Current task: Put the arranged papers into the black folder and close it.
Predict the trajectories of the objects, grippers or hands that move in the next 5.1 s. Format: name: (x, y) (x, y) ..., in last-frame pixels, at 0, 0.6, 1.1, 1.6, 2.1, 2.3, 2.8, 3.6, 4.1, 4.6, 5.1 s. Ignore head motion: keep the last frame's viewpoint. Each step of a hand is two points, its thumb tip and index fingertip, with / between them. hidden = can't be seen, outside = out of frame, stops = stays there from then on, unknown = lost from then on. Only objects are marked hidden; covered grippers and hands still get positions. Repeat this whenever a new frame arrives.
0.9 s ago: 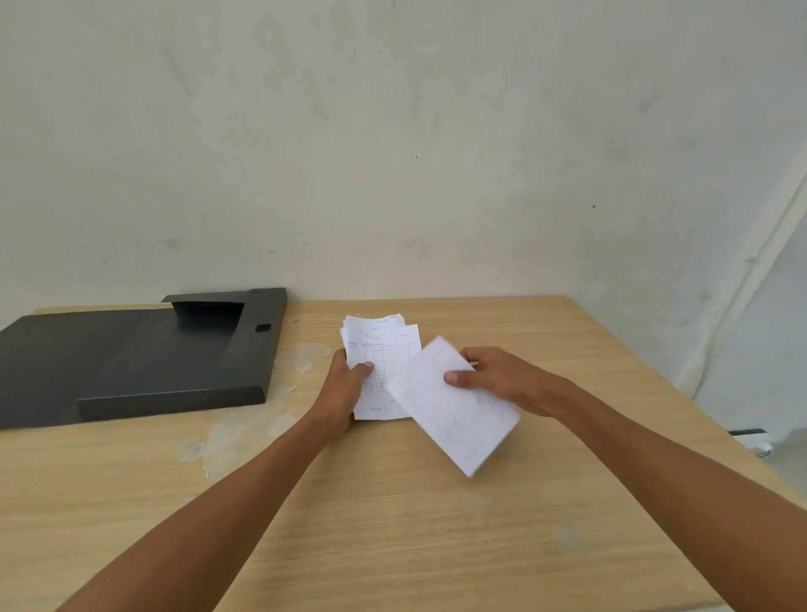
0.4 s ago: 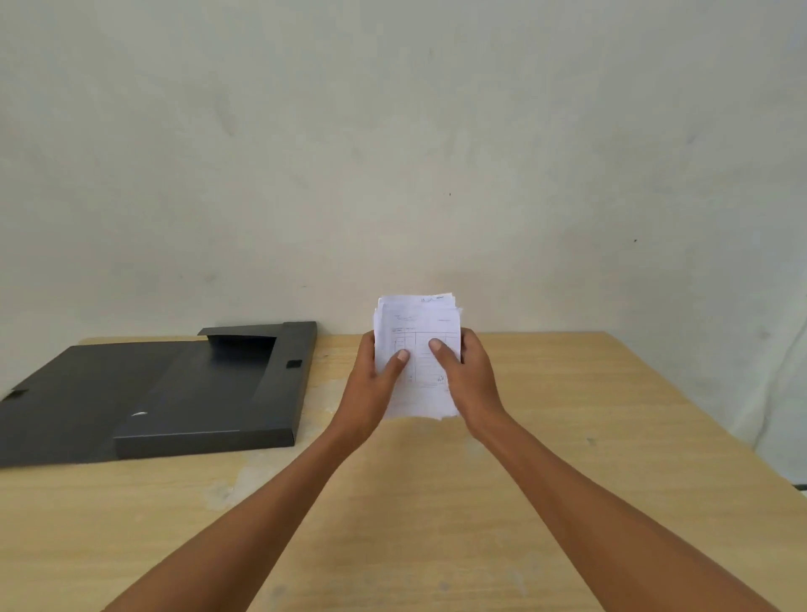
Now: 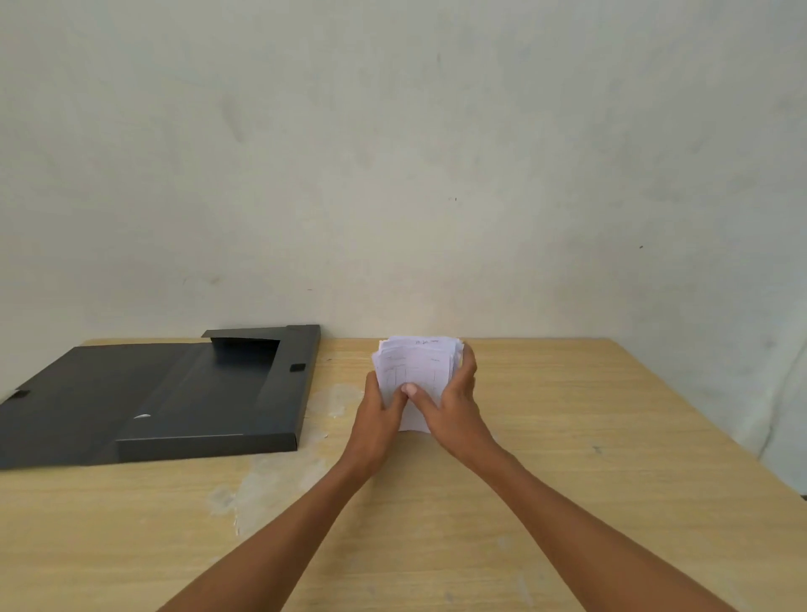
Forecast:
stack of white papers: (417, 381) (411, 385) (418, 381) (408, 386) (409, 393) (409, 395) (407, 391) (348, 371) (208, 358) (252, 377) (257, 378)
left hand: (409, 380)/(398, 362) (419, 383)/(398, 360) (407, 372)/(398, 365) (396, 346)/(371, 316) (395, 354)/(406, 343) (401, 359)/(405, 337) (389, 357)/(369, 328) (333, 368)/(328, 355) (192, 352)/(186, 348) (250, 375)/(234, 373) (261, 373)/(248, 379)
right hand: (405, 386)/(455, 344) (406, 370)/(416, 336) (431, 371)/(436, 361) (427, 384)/(422, 368) (423, 369)/(431, 327) (424, 373)/(431, 339) (424, 382)/(419, 372) (369, 373)/(366, 365) (266, 377)/(283, 355) (267, 392)/(287, 367) (265, 394)/(285, 367)

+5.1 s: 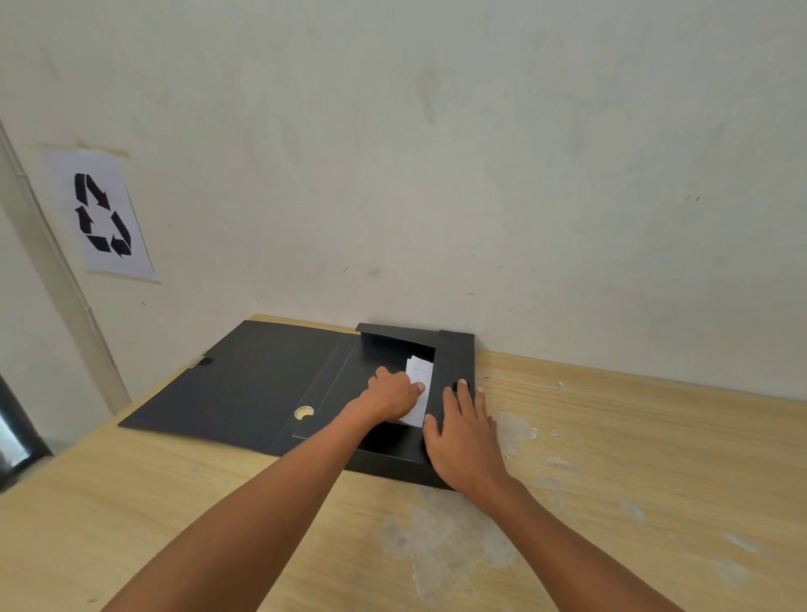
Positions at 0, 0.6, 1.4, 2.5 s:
black box folder: (329, 395) (329, 395) (338, 400) (396, 395)
left hand: (417, 382)/(398, 384) (285, 384)/(279, 382) (179, 379)/(152, 404) (432, 427)/(419, 386)
right hand: (430, 413)/(449, 383) (365, 421)/(384, 394) (344, 432)/(367, 402) (473, 395)/(467, 364)

